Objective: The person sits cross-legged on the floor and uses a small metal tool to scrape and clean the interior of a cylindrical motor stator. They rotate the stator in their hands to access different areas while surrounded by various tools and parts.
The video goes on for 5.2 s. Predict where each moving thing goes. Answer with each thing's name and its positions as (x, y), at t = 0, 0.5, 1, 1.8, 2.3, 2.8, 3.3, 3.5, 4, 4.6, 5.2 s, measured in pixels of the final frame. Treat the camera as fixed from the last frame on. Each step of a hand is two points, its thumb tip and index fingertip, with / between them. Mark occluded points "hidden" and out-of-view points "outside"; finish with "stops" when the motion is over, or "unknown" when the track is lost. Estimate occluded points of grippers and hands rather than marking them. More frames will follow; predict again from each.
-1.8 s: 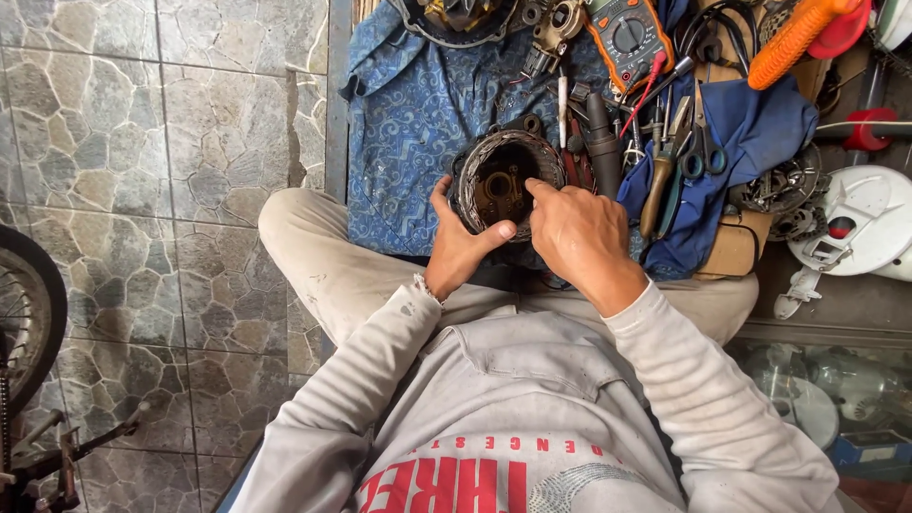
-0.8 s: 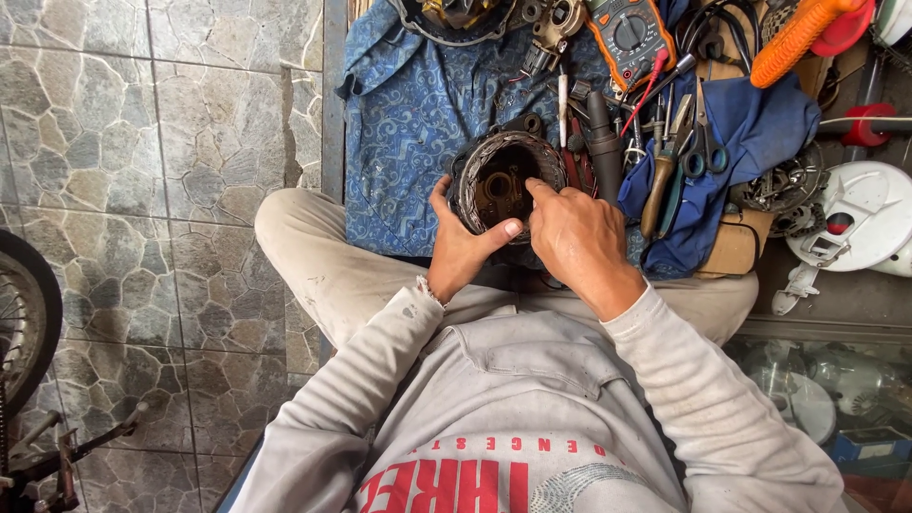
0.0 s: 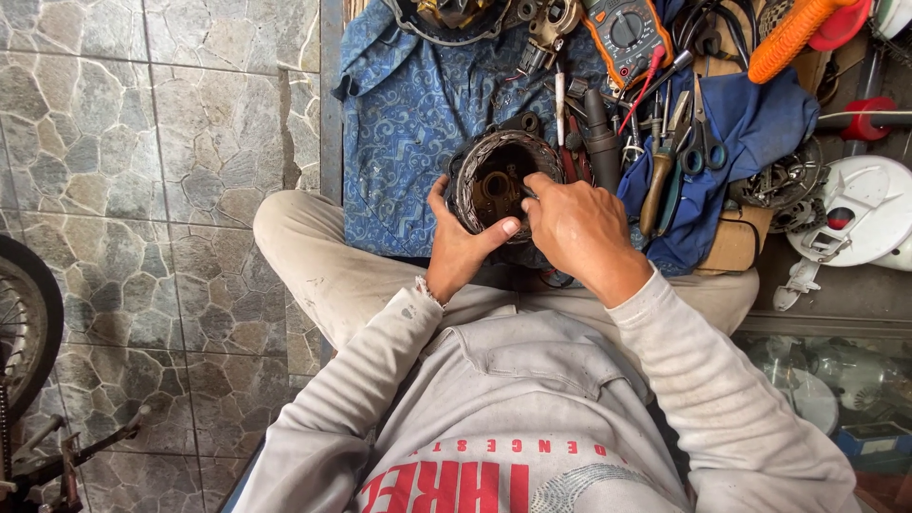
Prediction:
small metal screwdriver: (530, 195) hidden hidden hidden hidden hidden hidden hidden hidden hidden (545, 170)
left hand: (520, 217)/(447, 171) (518, 217)/(444, 172) (517, 215)/(447, 173) (517, 201)/(444, 166) (518, 195)/(443, 163) (514, 199)/(442, 165) stops
right hand: (537, 199)/(533, 183) (540, 195)/(539, 197) (545, 195)/(531, 189) (537, 175)/(523, 168) (534, 178)/(522, 162) (539, 175)/(525, 168) (541, 177)/(526, 171) (540, 177)/(526, 171) (541, 180)/(527, 173) (540, 171)/(528, 179) (564, 181)/(549, 164)

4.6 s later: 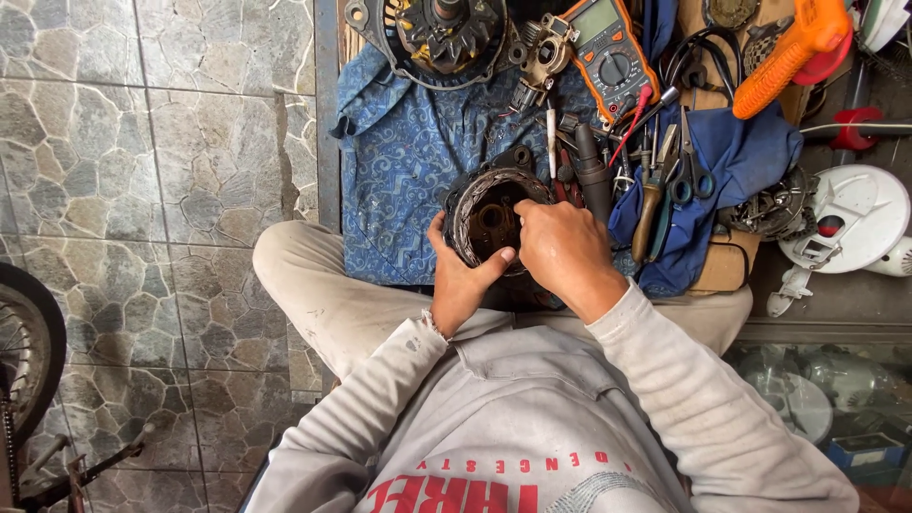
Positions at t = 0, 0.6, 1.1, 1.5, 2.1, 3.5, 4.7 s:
cylindrical motor stator in housing: (499, 218) (498, 221) (495, 220) (481, 226) (442, 242) (486, 227) (480, 247)
small metal screwdriver: hidden (539, 219) (592, 179) (551, 192) (509, 195) (555, 179) (450, 177)
left hand: (510, 249)/(440, 210) (512, 249)/(440, 211) (486, 239)/(448, 211) (451, 227)/(411, 203) (407, 248)/(423, 206) (507, 196)/(474, 180) (462, 285)/(434, 229)
right hand: (534, 216)/(523, 220) (557, 231)/(543, 212) (602, 210)/(594, 194) (547, 218)/(550, 210) (490, 236)/(512, 203) (518, 221)/(546, 205) (469, 221)/(475, 189)

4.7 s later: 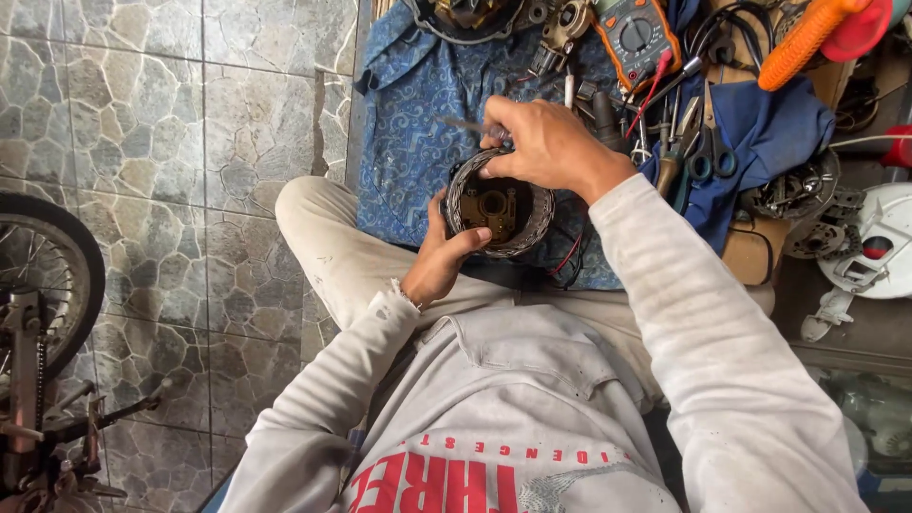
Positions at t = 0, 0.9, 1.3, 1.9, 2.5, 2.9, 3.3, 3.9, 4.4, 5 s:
small metal screwdriver: (475, 127) (517, 212) hidden hidden hidden hidden hidden hidden hidden hidden
left hand: (477, 236)/(455, 187) (494, 214)/(461, 171) (499, 219)/(453, 169) (491, 208)/(452, 178) (491, 215)/(460, 166) stops
right hand: (490, 173)/(498, 141) (526, 224)/(516, 205) (515, 226)/(509, 208) (517, 217)/(506, 198) (509, 217)/(510, 207) (507, 218)/(506, 205) stops

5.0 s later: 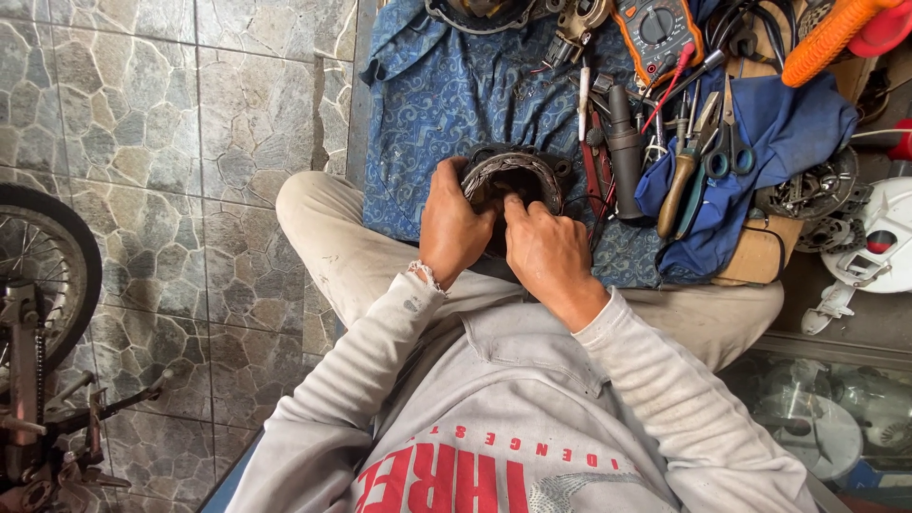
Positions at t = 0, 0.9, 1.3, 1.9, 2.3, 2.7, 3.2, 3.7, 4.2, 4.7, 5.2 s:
cylindrical motor stator in housing: (510, 197) (524, 210) (520, 196) stops
left hand: (494, 206)/(463, 164) (529, 230)/(478, 182) (511, 212)/(471, 161) (516, 209)/(464, 161) stops
right hand: (513, 221)/(511, 198) (536, 228)/(539, 215) (540, 216)/(524, 197) (525, 222)/(520, 194) (523, 221)/(517, 197) stops

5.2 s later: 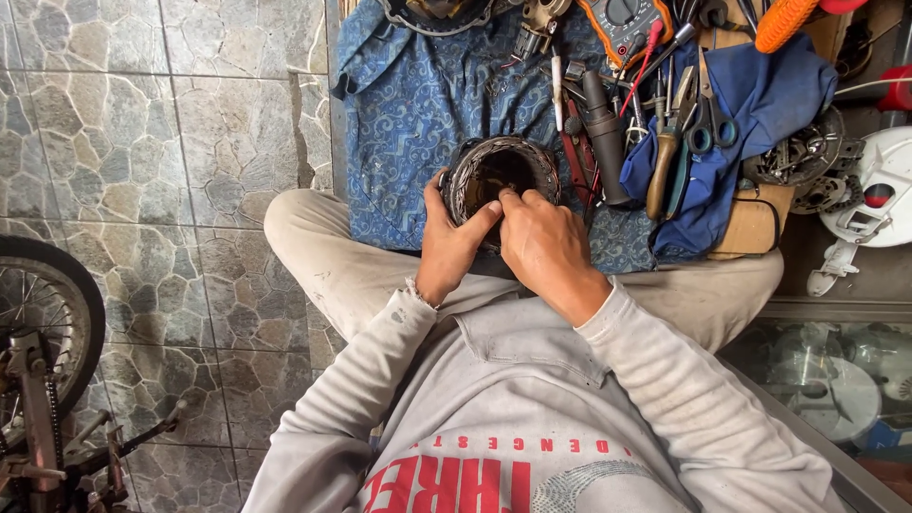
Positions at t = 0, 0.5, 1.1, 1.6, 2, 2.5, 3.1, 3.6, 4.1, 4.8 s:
small metal screwdriver: hidden hidden hidden (499, 193) (495, 192) (504, 192) (518, 192) hidden hidden hidden
right hand: (511, 213)/(505, 196) (512, 214)/(504, 194) (510, 206)/(505, 199) (505, 196)/(502, 200) (504, 194)/(501, 199) (509, 190)/(501, 197) (526, 198)/(517, 182) (510, 210)/(504, 200) stops

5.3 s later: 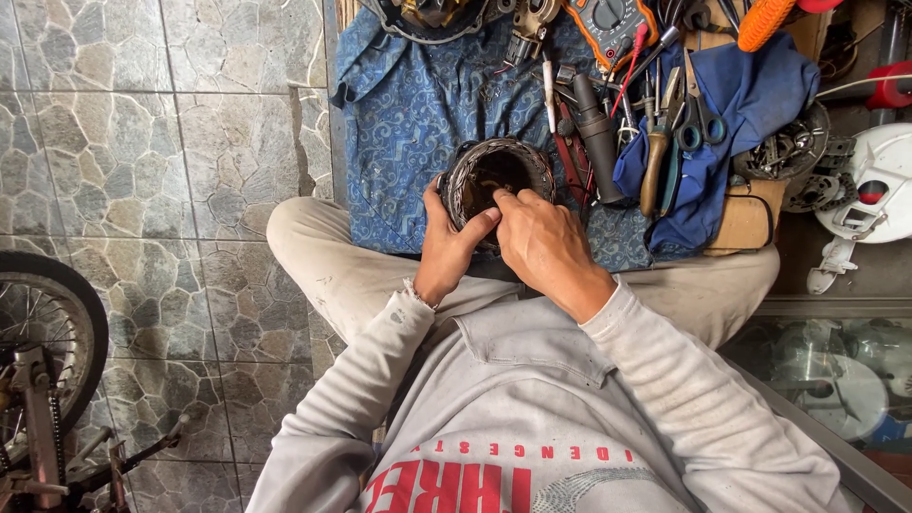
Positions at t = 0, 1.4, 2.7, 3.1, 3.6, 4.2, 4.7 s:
right hand: (507, 214)/(498, 206) (514, 169)/(511, 179) (507, 213)/(494, 193) (508, 215)/(495, 194) (509, 214)/(495, 194) (506, 213)/(496, 195) (506, 218)/(493, 203)

